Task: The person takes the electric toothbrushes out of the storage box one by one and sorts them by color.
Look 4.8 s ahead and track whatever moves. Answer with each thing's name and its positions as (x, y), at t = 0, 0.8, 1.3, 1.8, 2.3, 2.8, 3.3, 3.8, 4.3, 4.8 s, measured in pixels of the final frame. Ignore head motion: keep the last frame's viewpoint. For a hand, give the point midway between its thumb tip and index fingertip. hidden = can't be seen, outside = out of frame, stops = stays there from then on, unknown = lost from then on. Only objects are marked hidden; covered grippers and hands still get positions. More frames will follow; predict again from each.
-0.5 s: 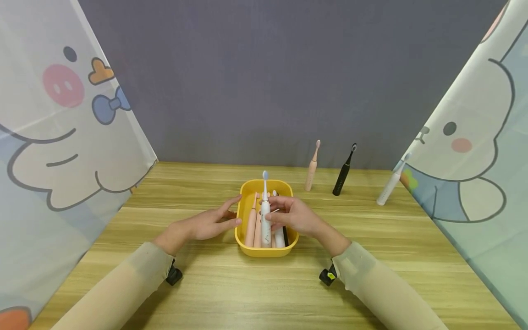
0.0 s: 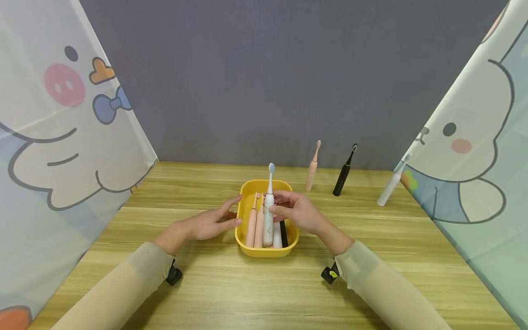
white electric toothbrush: (269, 212) (278, 196) (292, 184) (308, 182) (324, 187) (340, 190) (359, 195) (381, 198) (398, 194) (405, 193)
right hand: (267, 205) (276, 189) (290, 178) (308, 176) (324, 183) (342, 186) (363, 191) (385, 194) (403, 191) (411, 190)

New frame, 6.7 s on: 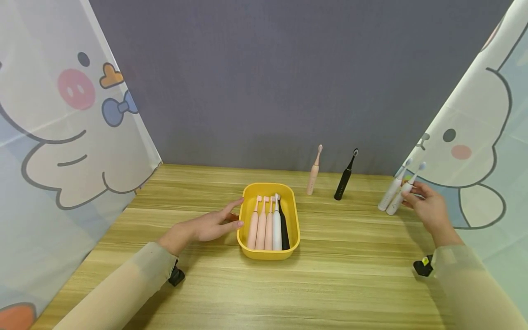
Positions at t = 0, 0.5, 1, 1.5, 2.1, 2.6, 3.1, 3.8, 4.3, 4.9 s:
right hand: (408, 190) (410, 189) (409, 189) (409, 190) (412, 191) (416, 197) (393, 202) (348, 203) (327, 195) (297, 189)

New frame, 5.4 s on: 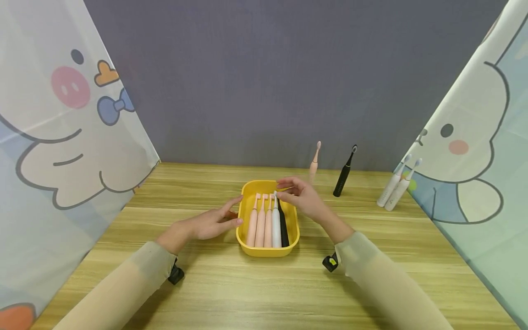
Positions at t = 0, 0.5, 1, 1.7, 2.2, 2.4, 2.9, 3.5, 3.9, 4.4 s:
right hand: (277, 190) (268, 192) (258, 192) (253, 199) (250, 211) (247, 214) (245, 217) (245, 218) (245, 216) (244, 212)

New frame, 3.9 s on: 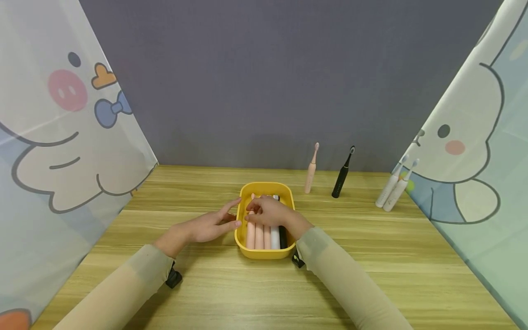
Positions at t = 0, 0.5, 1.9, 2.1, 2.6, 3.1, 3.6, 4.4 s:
pink electric toothbrush: (251, 225) (251, 222) (250, 214) (250, 215) (250, 213) (248, 215) stops
right hand: (244, 218) (243, 213) (249, 205) (251, 203) (248, 202) (245, 208) (245, 215) (244, 219)

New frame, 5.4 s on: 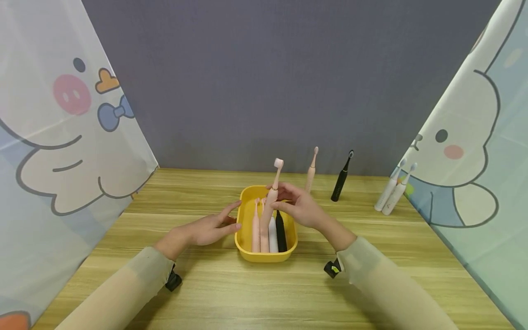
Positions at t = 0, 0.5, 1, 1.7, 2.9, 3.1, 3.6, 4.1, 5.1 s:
pink electric toothbrush: (271, 202) (294, 188) (312, 183) (318, 181) (319, 177) stops
right hand: (268, 199) (292, 187) (311, 181) (320, 179) (322, 175) (321, 175) (320, 175) (320, 176) (330, 187)

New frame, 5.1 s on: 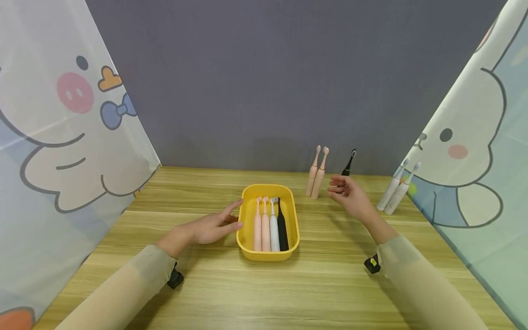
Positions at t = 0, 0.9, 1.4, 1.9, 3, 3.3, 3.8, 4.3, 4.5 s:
right hand: (332, 187) (303, 193) (281, 196) (265, 198) (254, 208) (252, 215) (248, 223) stops

